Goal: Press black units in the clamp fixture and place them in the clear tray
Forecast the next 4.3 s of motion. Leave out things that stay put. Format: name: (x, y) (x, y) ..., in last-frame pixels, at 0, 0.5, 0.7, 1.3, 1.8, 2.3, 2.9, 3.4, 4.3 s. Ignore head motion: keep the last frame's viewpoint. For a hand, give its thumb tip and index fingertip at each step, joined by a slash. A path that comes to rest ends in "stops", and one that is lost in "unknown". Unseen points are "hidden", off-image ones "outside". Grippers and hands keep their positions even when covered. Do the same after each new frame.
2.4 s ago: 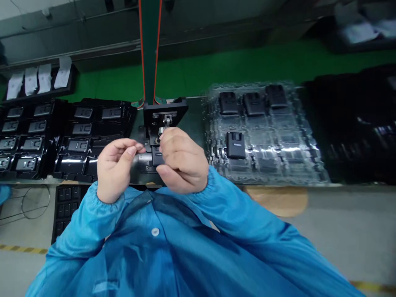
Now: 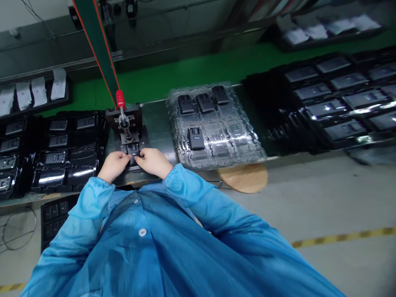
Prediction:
black rectangular unit: (134, 154) (140, 154) (146, 155) (214, 139) (221, 134) stops
left hand: (132, 154)/(127, 163) (138, 157)/(133, 166) (147, 159)/(140, 167) (173, 177)/(167, 181) (126, 183)/(130, 179) (113, 188)/(126, 177) (97, 204)/(104, 184) (73, 205)/(79, 175) (95, 221)/(88, 174)
right hand: (135, 157)/(140, 160) (137, 166)/(145, 159) (145, 167)/(154, 159) (210, 146)/(219, 144) (214, 142)/(228, 143) (144, 179)/(140, 174) (107, 188)/(106, 191) (98, 186)/(98, 181) (105, 170)/(108, 179)

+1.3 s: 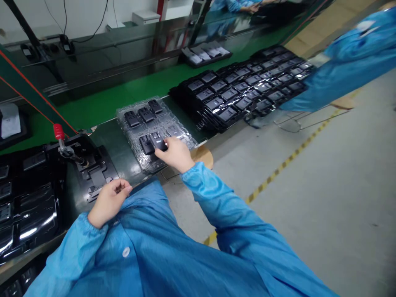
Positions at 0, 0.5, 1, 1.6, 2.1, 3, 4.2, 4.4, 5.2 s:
black rectangular unit: (159, 143) (165, 137) stops
black rectangular unit: outside outside outside outside outside outside (3, 212) (4, 211) outside
left hand: (133, 186)/(130, 192) (88, 210)/(93, 205) (69, 222)/(84, 205) (53, 248)/(61, 222) (18, 265)/(26, 225) (47, 270)/(36, 218) (2, 219)/(7, 202) (1, 218)/(6, 202) outside
right hand: (157, 149)/(163, 146) (161, 145)/(171, 143) (103, 200)/(100, 196) (63, 224)/(65, 228) (53, 228)/(54, 222) (57, 206)/(67, 214) (103, 212)/(107, 211) (101, 215)/(105, 216) (119, 227)/(118, 231)

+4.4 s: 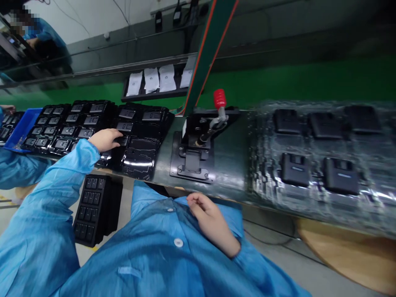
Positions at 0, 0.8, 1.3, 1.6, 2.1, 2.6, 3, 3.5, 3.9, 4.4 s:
black rectangular unit: (121, 140) (117, 139) (156, 161) (184, 161) (193, 161) stops
left hand: (120, 143)/(123, 135) (119, 142)/(117, 135) (159, 167)/(158, 154) (184, 169)/(181, 158) (198, 168)/(188, 160) (201, 165)/(189, 158) (201, 165)/(190, 162) (198, 168)/(189, 164) (187, 183)/(184, 184) (185, 183)/(184, 184)
right hand: (187, 198)/(186, 201) (203, 226)/(199, 227) (180, 236)/(178, 236) (189, 222)/(186, 224) (205, 227)/(202, 230) (205, 226)/(203, 230) (206, 226)/(203, 229) (213, 224)/(217, 233) (286, 163)/(284, 155) (219, 92)/(222, 95)

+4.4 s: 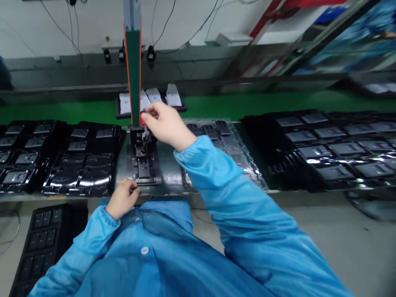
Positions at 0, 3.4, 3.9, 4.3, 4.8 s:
red-handled clamp lever: (144, 119) hidden hidden hidden (151, 115)
right hand: (143, 114)/(146, 116) (147, 171)/(135, 168) (146, 170)/(135, 166) unknown

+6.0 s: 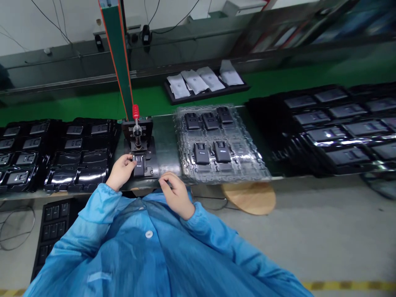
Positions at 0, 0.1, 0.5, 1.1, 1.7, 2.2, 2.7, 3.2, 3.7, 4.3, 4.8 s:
black rectangular unit: (138, 165) (138, 169) (143, 179) (149, 177) (150, 179) (150, 173) (150, 177) (157, 187) (161, 186) (171, 181) (176, 182)
left hand: (137, 160)/(136, 160) (137, 164)/(135, 162) (142, 174)/(139, 169) (147, 173)/(144, 165) (148, 173)/(146, 167) (148, 174)/(146, 163) (148, 180)/(145, 164) (152, 198)/(153, 171) (156, 196)/(157, 171) (166, 174)/(164, 171) (169, 173)/(166, 177)
right hand: (162, 179)/(160, 185) (157, 181)/(156, 184) (150, 175)/(151, 173) (154, 175)/(153, 172) (155, 175)/(155, 175) (155, 176)/(153, 174) (151, 184)/(148, 175) (157, 200)/(157, 193) (161, 199)/(163, 192) (178, 180)/(174, 179) (183, 176)/(176, 176)

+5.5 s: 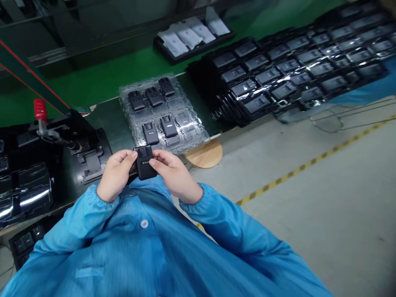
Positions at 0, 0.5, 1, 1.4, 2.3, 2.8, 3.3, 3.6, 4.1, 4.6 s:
black rectangular unit: (145, 162) (184, 135) (188, 125) stops
left hand: (137, 151)/(137, 160) (150, 162)/(151, 163) (150, 172)/(151, 172) (147, 175)/(147, 176) (140, 186)/(135, 199) outside/(133, 249) outside/(145, 269) (119, 200)/(118, 214) (102, 203)/(105, 210) (105, 197)/(107, 206)
right hand: (148, 159)/(146, 158) (186, 135)/(186, 134) (192, 122)/(191, 122) (195, 121)/(196, 121) (192, 130)/(190, 130) (139, 188)/(139, 193) (140, 192)/(142, 198) (138, 191)/(143, 198) (119, 196)/(119, 200) (122, 194)/(120, 195)

